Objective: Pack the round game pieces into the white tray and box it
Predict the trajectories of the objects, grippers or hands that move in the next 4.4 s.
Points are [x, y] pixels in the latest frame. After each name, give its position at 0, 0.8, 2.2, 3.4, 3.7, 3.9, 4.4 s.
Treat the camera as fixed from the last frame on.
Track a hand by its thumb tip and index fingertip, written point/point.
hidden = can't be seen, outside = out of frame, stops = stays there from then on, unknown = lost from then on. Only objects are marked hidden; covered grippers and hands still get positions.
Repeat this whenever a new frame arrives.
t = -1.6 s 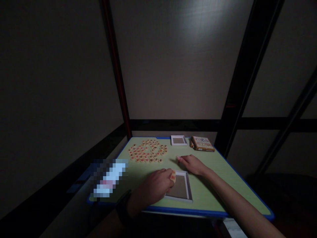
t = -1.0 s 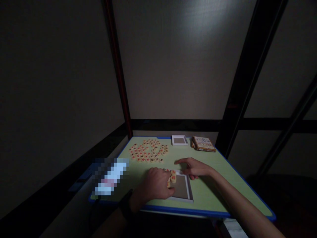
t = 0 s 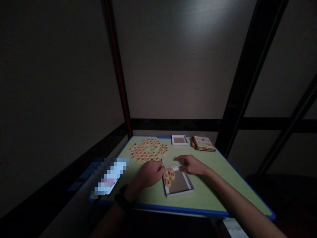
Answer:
round wooden game piece: hidden hidden hidden hidden hidden [155, 142] [178, 179]
left hand: [162, 168]/[161, 173] [151, 152]/[151, 155] [155, 155]/[155, 158] stops
right hand: [184, 169]/[175, 162] [179, 166]/[177, 163] [161, 150]/[159, 151] [152, 148]/[151, 149] [151, 148]/[150, 148] [154, 146]/[150, 144] [177, 179]/[174, 180]

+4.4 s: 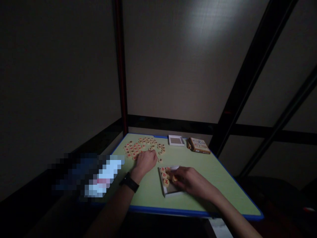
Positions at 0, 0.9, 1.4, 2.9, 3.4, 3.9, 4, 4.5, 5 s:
left hand: [154, 154]/[153, 157] [154, 155]/[154, 158] [154, 155]/[154, 158] [157, 151]/[157, 155] [143, 146]/[147, 145] [145, 146]/[144, 147] [146, 147]/[144, 147] [146, 152]/[146, 153] [145, 152]/[148, 152]
right hand: [176, 180]/[172, 180] [177, 186]/[169, 182] [176, 185]/[170, 182] [175, 149]/[175, 151] [181, 150]/[180, 152] stops

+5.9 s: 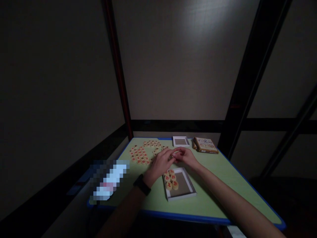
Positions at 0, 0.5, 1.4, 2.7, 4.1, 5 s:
round wooden game piece: [172, 157] [172, 154] [172, 155] [174, 156] [175, 155] [171, 194]
left hand: [173, 158]/[177, 152] [172, 156]/[175, 152] [171, 158]/[174, 154] [173, 158]/[175, 155] [170, 159]/[175, 153] [160, 156]/[166, 149]
right hand: [171, 154]/[172, 153] [174, 155]/[174, 150] [173, 155]/[173, 153] [174, 156]/[175, 153] [173, 156]/[174, 155] [173, 192]/[174, 190]

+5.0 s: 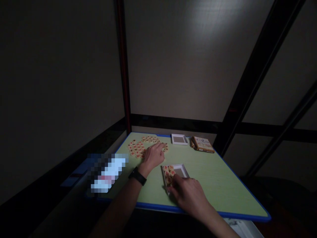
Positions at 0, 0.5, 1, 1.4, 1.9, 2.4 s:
left hand: [160, 152]/[165, 146] [160, 152]/[165, 146] [159, 152]/[165, 147] [159, 152]/[165, 148] [151, 147]/[152, 146] [148, 147]/[150, 149]
right hand: [172, 187]/[173, 185] [171, 187]/[172, 184] [170, 194]/[169, 186] [171, 195]/[169, 188] [179, 160]/[179, 159] [163, 152]/[158, 151]

